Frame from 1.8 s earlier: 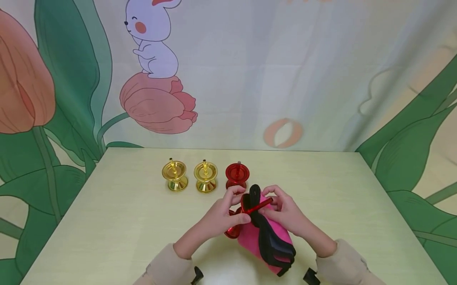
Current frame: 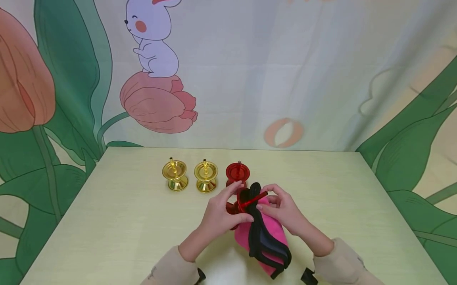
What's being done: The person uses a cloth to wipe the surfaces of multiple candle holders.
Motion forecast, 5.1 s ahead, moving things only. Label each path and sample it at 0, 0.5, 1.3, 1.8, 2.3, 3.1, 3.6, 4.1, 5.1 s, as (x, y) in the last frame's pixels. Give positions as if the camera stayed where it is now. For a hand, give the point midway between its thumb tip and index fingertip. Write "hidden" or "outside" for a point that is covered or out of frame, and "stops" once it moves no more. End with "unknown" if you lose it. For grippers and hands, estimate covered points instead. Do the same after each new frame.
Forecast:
red candle holder: (239, 207) (238, 211) (239, 211) (236, 222) (232, 201) (235, 196) (236, 196) (240, 201) (243, 199)
pink cloth with black trim: (263, 232) (266, 231) (267, 231) (269, 225) (265, 203) (254, 212) (254, 212) (255, 216) (260, 218)
left hand: (247, 195) (243, 191) (249, 200) (246, 201) (228, 179) (228, 178) (231, 178) (234, 176) (240, 180)
right hand: (256, 195) (256, 195) (255, 198) (256, 193) (271, 185) (255, 194) (253, 195) (252, 196) (258, 197)

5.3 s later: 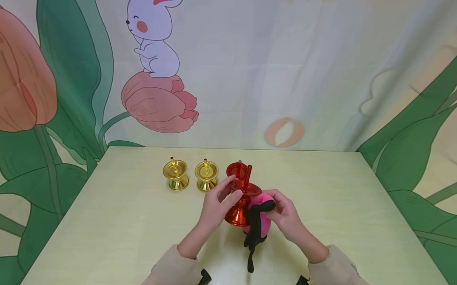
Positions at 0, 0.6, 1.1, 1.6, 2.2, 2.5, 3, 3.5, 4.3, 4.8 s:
red candle holder: (241, 200) (244, 198) (246, 196) (244, 194) (245, 204) (247, 203) (247, 202) (250, 208) (254, 194) (258, 181)
pink cloth with black trim: (260, 218) (262, 215) (263, 213) (261, 216) (265, 219) (267, 219) (266, 216) (272, 222) (288, 203) (325, 184)
left hand: (238, 180) (236, 177) (240, 181) (242, 180) (241, 184) (239, 183) (245, 188) (248, 189) (248, 177) (255, 167)
right hand: (258, 198) (260, 196) (260, 198) (257, 198) (262, 199) (263, 199) (261, 203) (267, 200) (294, 185) (326, 169)

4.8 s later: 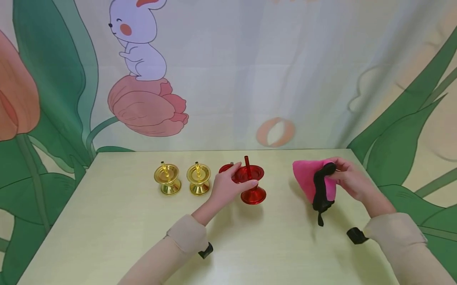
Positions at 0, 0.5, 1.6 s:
red candle holder: (251, 182) (264, 181) (268, 180)
left hand: (247, 168) (260, 167) (265, 172)
right hand: (317, 168) (316, 167) (301, 191)

